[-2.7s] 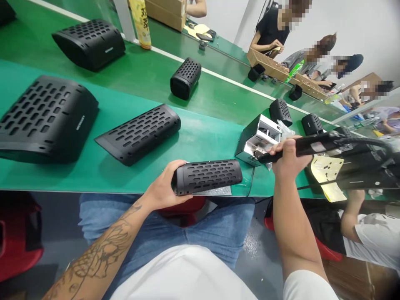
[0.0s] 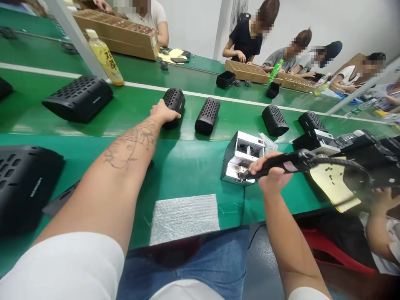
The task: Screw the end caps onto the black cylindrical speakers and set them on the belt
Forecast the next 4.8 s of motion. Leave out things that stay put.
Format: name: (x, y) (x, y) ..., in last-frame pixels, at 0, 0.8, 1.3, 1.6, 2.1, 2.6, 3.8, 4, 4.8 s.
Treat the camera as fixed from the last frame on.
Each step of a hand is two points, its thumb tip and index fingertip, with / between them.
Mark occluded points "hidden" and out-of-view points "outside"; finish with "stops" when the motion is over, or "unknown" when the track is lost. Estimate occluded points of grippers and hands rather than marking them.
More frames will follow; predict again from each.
black electric screwdriver: (284, 163) (329, 295) (276, 272) (261, 277) (259, 274) (254, 278) outside (220, 285) (227, 279)
black perforated cylindrical speaker: (173, 106) (180, 227) (179, 230) stops
left hand: (191, 99)/(173, 101) (160, 235)/(182, 211) (160, 235)/(183, 212) (160, 237)/(183, 214) (160, 236)/(183, 212) (159, 237)/(183, 212) (175, 238)/(163, 199) (176, 238)/(164, 200) (174, 238)/(162, 204)
right hand: (277, 168)/(266, 158) outside/(285, 247) outside/(243, 247) outside/(227, 254) outside/(224, 251) outside/(224, 262) outside/(216, 265) outside/(203, 255) (207, 296)/(206, 252)

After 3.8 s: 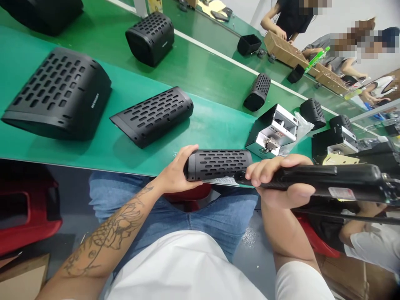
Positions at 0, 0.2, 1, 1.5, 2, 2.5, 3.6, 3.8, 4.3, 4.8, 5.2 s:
black electric screwdriver: (316, 180) (296, 173) (302, 170) (317, 135) (306, 190) (253, 178) (317, 128) (315, 132) (331, 174) (310, 173) (311, 170)
left hand: (199, 182)/(198, 145) (200, 182)/(199, 146) (199, 181)/(198, 148) (199, 181)/(199, 149) (203, 183)/(202, 149) (205, 181)/(205, 150) (218, 207)/(246, 209) (218, 184)/(236, 165) (221, 176)/(230, 149) stops
right hand: (313, 193)/(284, 169) (280, 179)/(266, 166) (284, 178)/(272, 163) (307, 122)/(302, 133) (276, 204)/(262, 176) (209, 187)/(215, 177) (308, 113)/(304, 124) (305, 119)/(301, 127) (306, 167)/(300, 163) (278, 171)/(278, 172) (290, 167)/(285, 166)

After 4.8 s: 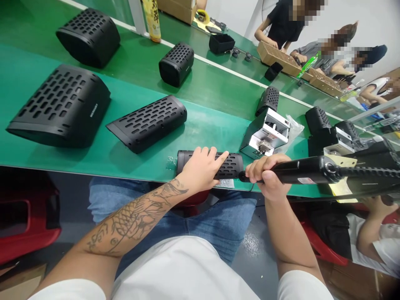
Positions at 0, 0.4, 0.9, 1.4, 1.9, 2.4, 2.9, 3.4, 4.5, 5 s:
black electric screwdriver: (292, 172) (294, 169) (305, 137) (296, 179) (265, 174) (267, 167) (303, 134) (303, 189) (224, 168) (335, 136)
black perforated cylindrical speaker: (210, 165) (210, 163) (213, 164) (209, 168) (207, 169) (208, 168) (210, 167) (207, 169) (200, 170) (217, 135)
left hand: (217, 180)/(225, 153) (217, 180)/(225, 153) (215, 183)/(221, 153) (190, 187)/(188, 151) (192, 186)/(190, 151) (191, 186)/(188, 151) (191, 185)/(187, 152) (193, 186)/(190, 151) (197, 186)/(190, 145) (204, 157)/(189, 132)
right hand: (262, 171)/(265, 173) (273, 167)/(272, 167) (293, 123)/(292, 133) (269, 179)/(265, 169) (226, 173)/(239, 175) (236, 177)/(238, 170) (291, 119)/(292, 130) (278, 189)/(270, 172) (172, 187)/(194, 178) (310, 123)/(306, 127)

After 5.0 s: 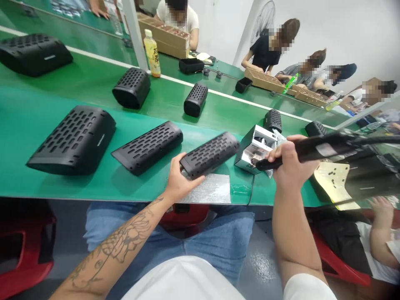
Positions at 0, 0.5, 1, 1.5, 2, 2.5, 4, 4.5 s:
black electric screwdriver: (306, 151) (289, 146) (297, 156) (360, 214) (290, 193) (281, 193) (255, 191) (251, 190)
black perforated cylindrical speaker: (209, 155) (230, 106) (230, 115) stops
black perforated cylindrical speaker: (196, 99) (196, 99) (198, 98) (207, 179) (209, 187) stops
left hand: (202, 174)/(186, 152) (228, 122)/(216, 109) (205, 105)/(193, 95) (183, 190)/(200, 168) (186, 199)/(203, 181) (187, 199)/(203, 181) (195, 202)/(188, 165) (196, 203)/(189, 164)
right hand: (283, 142)/(284, 143) (269, 140)/(271, 147) (276, 152)/(280, 153) (318, 205)/(316, 200) (260, 186)/(266, 187) (245, 194)/(257, 195) (219, 189)/(231, 190) (210, 195)/(228, 194)

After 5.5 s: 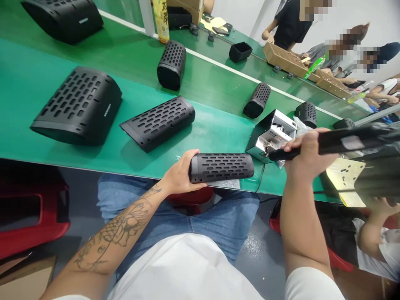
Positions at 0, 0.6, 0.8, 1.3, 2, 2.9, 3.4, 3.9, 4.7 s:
black electric screwdriver: (322, 143) (242, 161) (242, 168) (242, 174) (316, 135) (295, 167) (289, 163) (313, 135) (321, 187)
black perforated cylindrical speaker: (221, 167) (218, 167) (218, 168) (215, 167) (214, 171) (209, 162) (210, 162) (213, 164) (215, 165)
left hand: (203, 184)/(200, 151) (209, 186)/(205, 150) (209, 186)/(205, 150) (208, 184)/(199, 152) (218, 188)/(232, 167) (216, 176)/(225, 149) (217, 176)/(225, 149) (216, 181)/(226, 151) (216, 178)/(223, 174)
right hand: (313, 130)/(306, 136) (202, 176)/(215, 164) (194, 185)/(213, 172) (204, 200)/(218, 176) (300, 126)/(299, 132) (255, 167)/(262, 168) (255, 170)/(259, 168) (299, 123)/(298, 131) (291, 192)/(280, 176)

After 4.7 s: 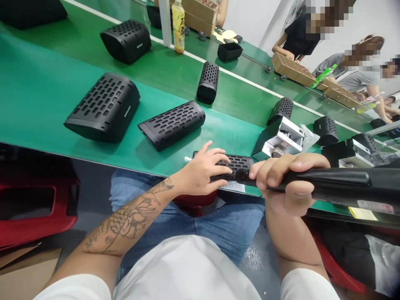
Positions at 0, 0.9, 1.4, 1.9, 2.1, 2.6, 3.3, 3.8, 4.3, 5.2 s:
black electric screwdriver: (328, 185) (304, 184) (280, 168) (273, 169) (339, 155) (322, 144) (249, 161) (249, 166) (245, 167) (326, 141)
black perforated cylindrical speaker: (223, 167) (223, 168) (221, 168) (219, 168) (224, 168) (226, 168) (224, 168) (225, 168) (226, 168) (255, 101)
left hand: (223, 180)/(230, 176) (213, 179)/(225, 161) (212, 179)/(223, 161) (211, 179)/(222, 162) (212, 177)/(222, 164) (207, 185)/(209, 149) (213, 185)/(212, 152) (215, 185)/(214, 153) (214, 184)/(215, 153) (257, 116)/(246, 100)
right hand: (300, 189)/(289, 176) (262, 186)/(266, 177) (236, 172)/(246, 171) (229, 182)/(239, 177) (296, 145)/(295, 147) (306, 133)/(307, 141) (220, 180)/(227, 160) (203, 182)/(221, 170) (198, 181)/(218, 169) (304, 133)/(303, 141)

